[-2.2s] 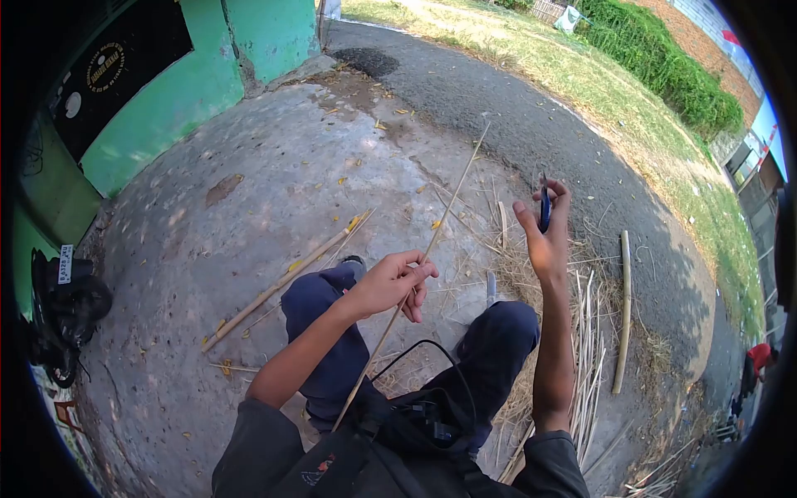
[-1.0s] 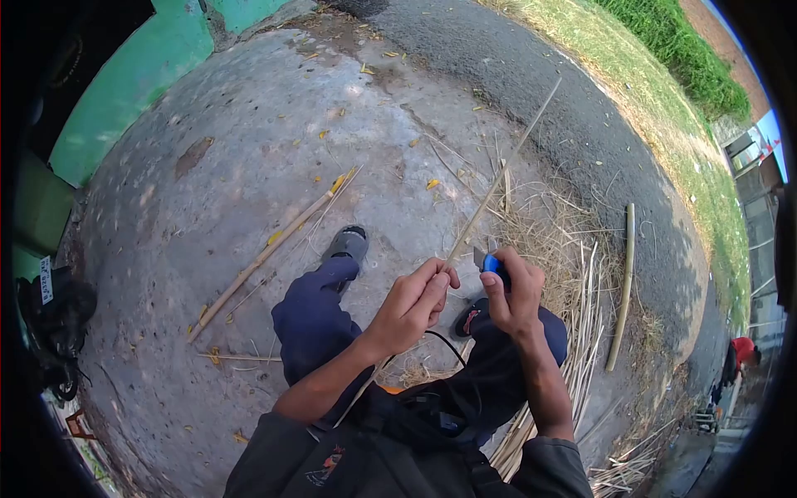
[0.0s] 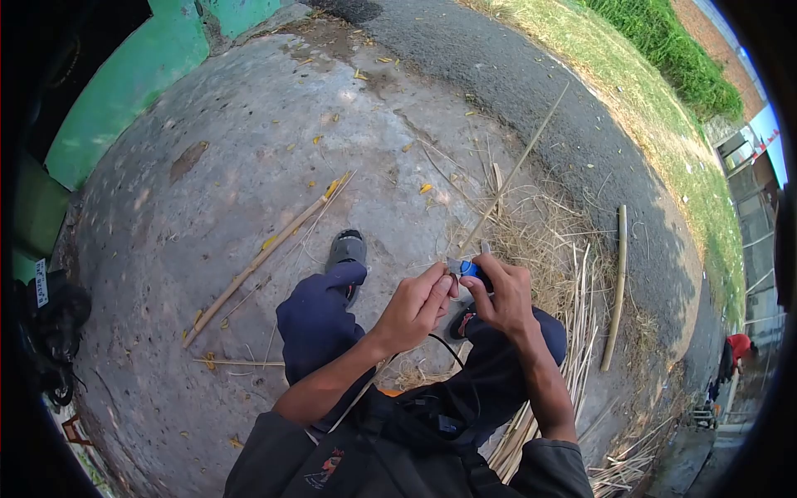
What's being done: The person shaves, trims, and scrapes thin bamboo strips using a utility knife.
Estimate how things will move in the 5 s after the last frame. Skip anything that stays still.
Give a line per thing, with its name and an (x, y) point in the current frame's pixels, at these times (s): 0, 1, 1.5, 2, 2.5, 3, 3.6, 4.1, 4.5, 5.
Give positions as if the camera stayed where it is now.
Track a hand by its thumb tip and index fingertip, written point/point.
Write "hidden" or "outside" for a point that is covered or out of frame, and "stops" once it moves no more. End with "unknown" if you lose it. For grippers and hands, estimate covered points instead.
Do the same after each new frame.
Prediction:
thin bamboo strip: (458, 253) (462, 268) (450, 306) (403, 311) (453, 285) (452, 290) (431, 277) (434, 278) (435, 289) (415, 299)
blue utility knife: (470, 269) (499, 249) (535, 227) (544, 249) (534, 235) (522, 241) (449, 281) (448, 282) (480, 249) (553, 239)
left hand: (449, 279)/(451, 296) (452, 292)/(450, 305) (422, 350)/(421, 357) (383, 344)/(391, 360) (443, 301)/(459, 312) (439, 305)/(452, 316) (416, 295)/(421, 314) (417, 301)/(419, 321) (422, 308)/(423, 327) (393, 332)/(403, 349)
right hand: (459, 279)/(472, 269) (485, 252)/(500, 251) (529, 227)/(537, 232) (536, 238)/(540, 253) (497, 240)/(491, 225) (484, 248)/(479, 233) (440, 294)/(452, 281) (437, 295)/(459, 287) (466, 261)/(483, 259) (568, 219)/(540, 224)

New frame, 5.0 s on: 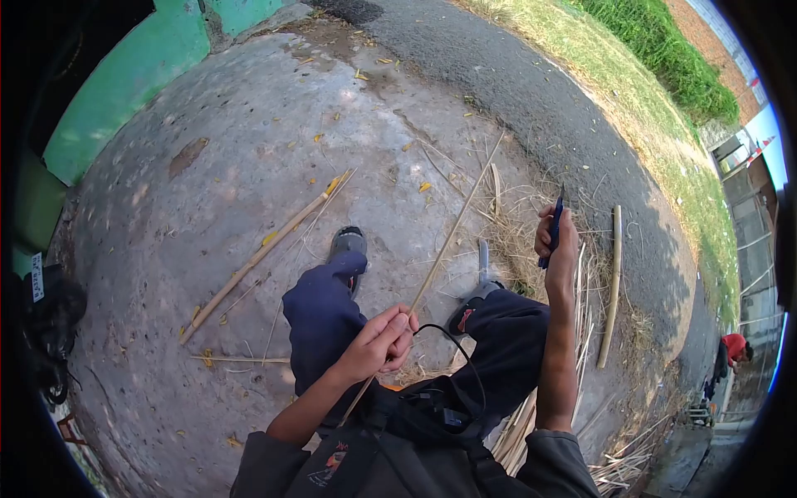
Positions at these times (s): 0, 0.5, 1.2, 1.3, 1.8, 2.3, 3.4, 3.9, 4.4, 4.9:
thin bamboo strip: (426, 284) (427, 265) (422, 268) (422, 266) (422, 271) (424, 279) (471, 308) (465, 309) (442, 286) (447, 282)
blue utility knife: (554, 228) (435, 277) (429, 282) (429, 282) (440, 267) (457, 252) (554, 236) (557, 235) (471, 270) (453, 293)
left hand: (404, 316)/(414, 334) (411, 287)/(419, 307) (406, 288)/(414, 308) (406, 289)/(413, 309) (409, 292)/(412, 313) (411, 304)/(412, 323) (439, 343)/(442, 350) (447, 329)/(452, 330) (436, 310)/(441, 309) (436, 307)/(442, 312)
right hand: (568, 209)/(542, 214) (432, 287)/(443, 276) (426, 294)/(441, 286) (425, 293)/(441, 285) (434, 278)/(450, 270) (453, 258)/(469, 256) (531, 232)/(524, 223) (535, 229)/(524, 214) (466, 280)/(473, 270) (450, 306)/(468, 297)

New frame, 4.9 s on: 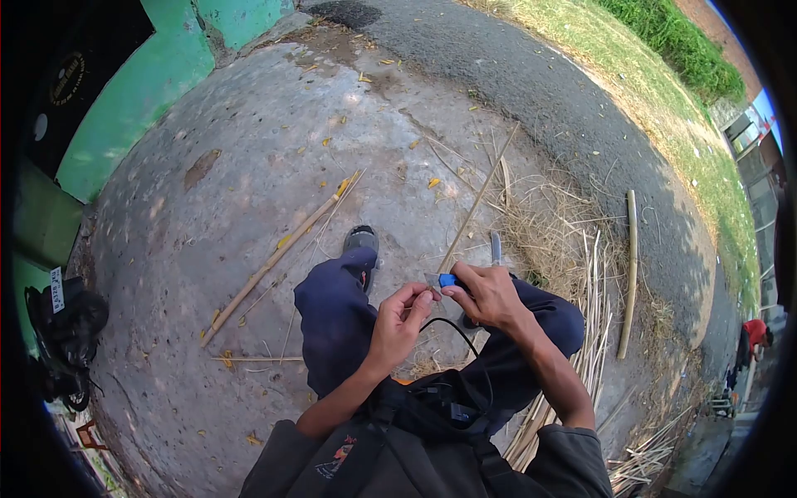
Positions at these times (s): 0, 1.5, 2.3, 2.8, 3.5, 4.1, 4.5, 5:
thin bamboo strip: (440, 269) (444, 273) (442, 295) (427, 319) (461, 307) (451, 294) (446, 283) (441, 293)
blue utility knife: (447, 280) (449, 286) (494, 225) (534, 216) (550, 223) (505, 246) (461, 283) (465, 278)
left hand: (429, 295)/(437, 299) (430, 304)/(432, 314) (430, 319)/(431, 326) (405, 345)/(409, 352) (440, 324)/(450, 338) (441, 311)/(449, 324) (438, 308)/(438, 319) (434, 314)/(432, 330)
right hand: (443, 293)/(463, 284) (442, 299)/(463, 286) (489, 231)/(505, 237) (540, 212)/(532, 235) (539, 222)/(516, 216) (494, 257)/(491, 245) (453, 299)/(471, 286) (455, 290)/(478, 279)

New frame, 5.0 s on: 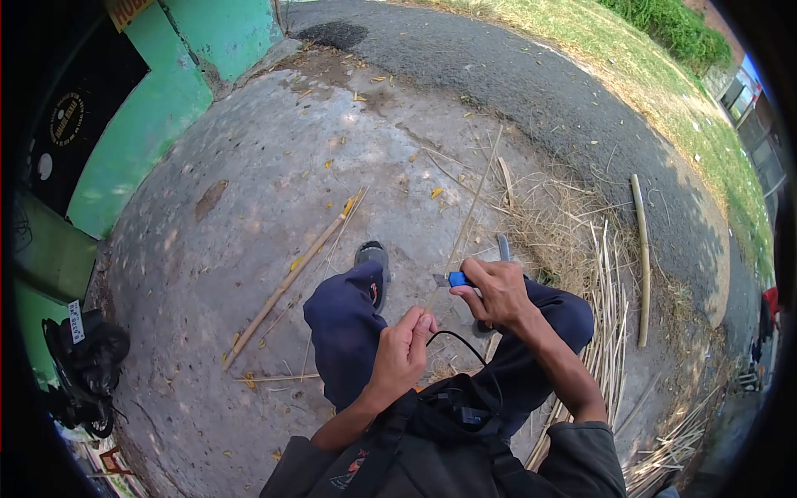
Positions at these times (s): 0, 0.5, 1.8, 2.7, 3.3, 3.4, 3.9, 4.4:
thin bamboo strip: (435, 295) (432, 312) (441, 311) (445, 306) (440, 297) (442, 300) (444, 304) (444, 323)
blue utility knife: (458, 279) (484, 229) (536, 216) (540, 221) (481, 280) (468, 294) (462, 299) (537, 231)
left hand: (428, 316)/(430, 331) (422, 333)/(424, 347) (429, 339)/(429, 324) (428, 323)/(436, 320) (431, 312)/(441, 315) (437, 314)/(445, 316) (438, 320)/(445, 320) (430, 343)/(438, 345)
right hand: (449, 292)/(472, 279) (464, 249)/(487, 247) (498, 225)/(502, 222) (496, 229)/(500, 221) (473, 290)/(479, 272) (461, 307)/(471, 289) (455, 311)/(472, 300) (530, 235)/(534, 245)

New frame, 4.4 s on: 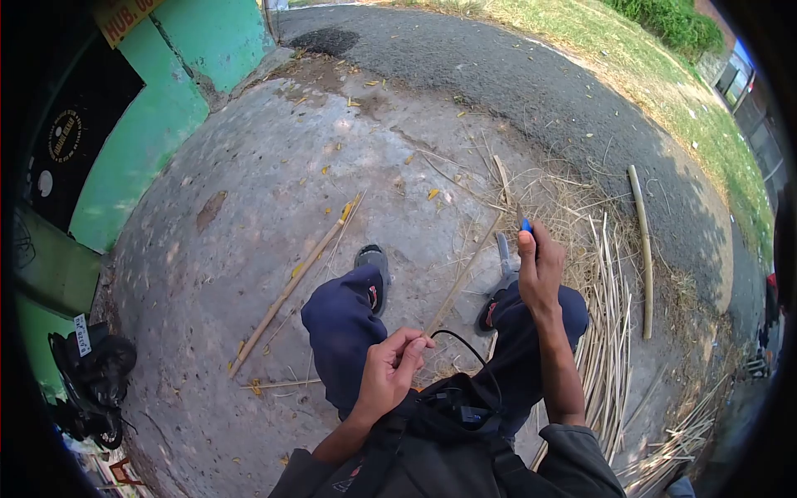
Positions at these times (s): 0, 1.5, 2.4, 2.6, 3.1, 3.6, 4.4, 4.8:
thin bamboo strip: (435, 322) (435, 335) (442, 336) (443, 335) (448, 316) (461, 317) (449, 340) (442, 338)
blue utility knife: (526, 227) (493, 283) (550, 258) (554, 255) (516, 287) (470, 326) (473, 334) (469, 321)
left hand: (422, 342)/(430, 345) (413, 362)/(432, 351) (411, 363)/(432, 354) (417, 365)/(430, 350) (438, 331)/(445, 325) (442, 338)/(444, 335) (436, 356)/(444, 340) (427, 353)/(437, 341)
right hand: (517, 231)/(523, 241) (479, 295)/(491, 279) (515, 269)/(509, 258) (518, 271)/(516, 269) (484, 293)/(487, 272) (451, 338)/(466, 318) (454, 347)/(475, 333) (449, 334)/(475, 322)

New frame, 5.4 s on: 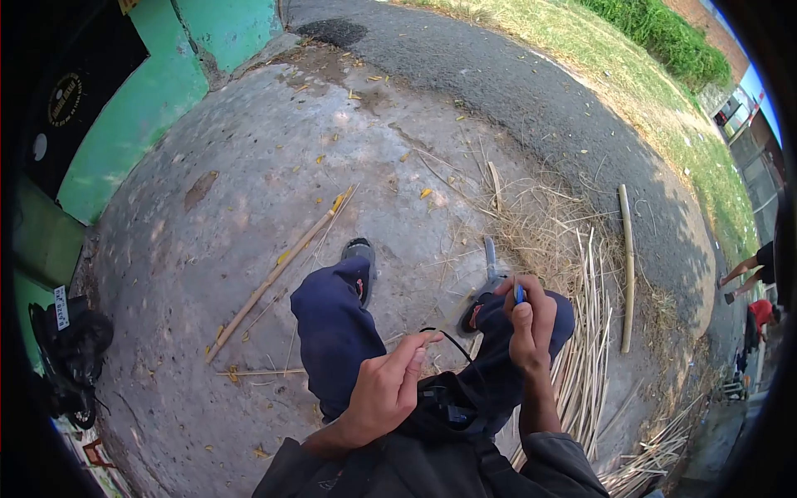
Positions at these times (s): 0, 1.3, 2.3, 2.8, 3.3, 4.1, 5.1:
thin bamboo strip: (441, 327) (436, 331) (443, 323) (436, 341) (438, 346) (430, 341) (433, 337)
blue utility knife: (518, 294) (474, 313) (449, 335) (512, 307) (459, 339) (455, 332) (463, 335)
left hand: (423, 350)/(438, 336) (427, 343)/(430, 348) (425, 343)/(425, 343) (427, 358)/(433, 361) (426, 354)/(431, 348) (424, 351)/(426, 344) (417, 352)/(431, 366)
right hand: (514, 300)/(502, 290) (457, 322)/(478, 308) (433, 343)/(451, 330) (494, 313)/(500, 303) (442, 348)/(455, 334) (437, 343)/(457, 328) (451, 346)/(458, 326)

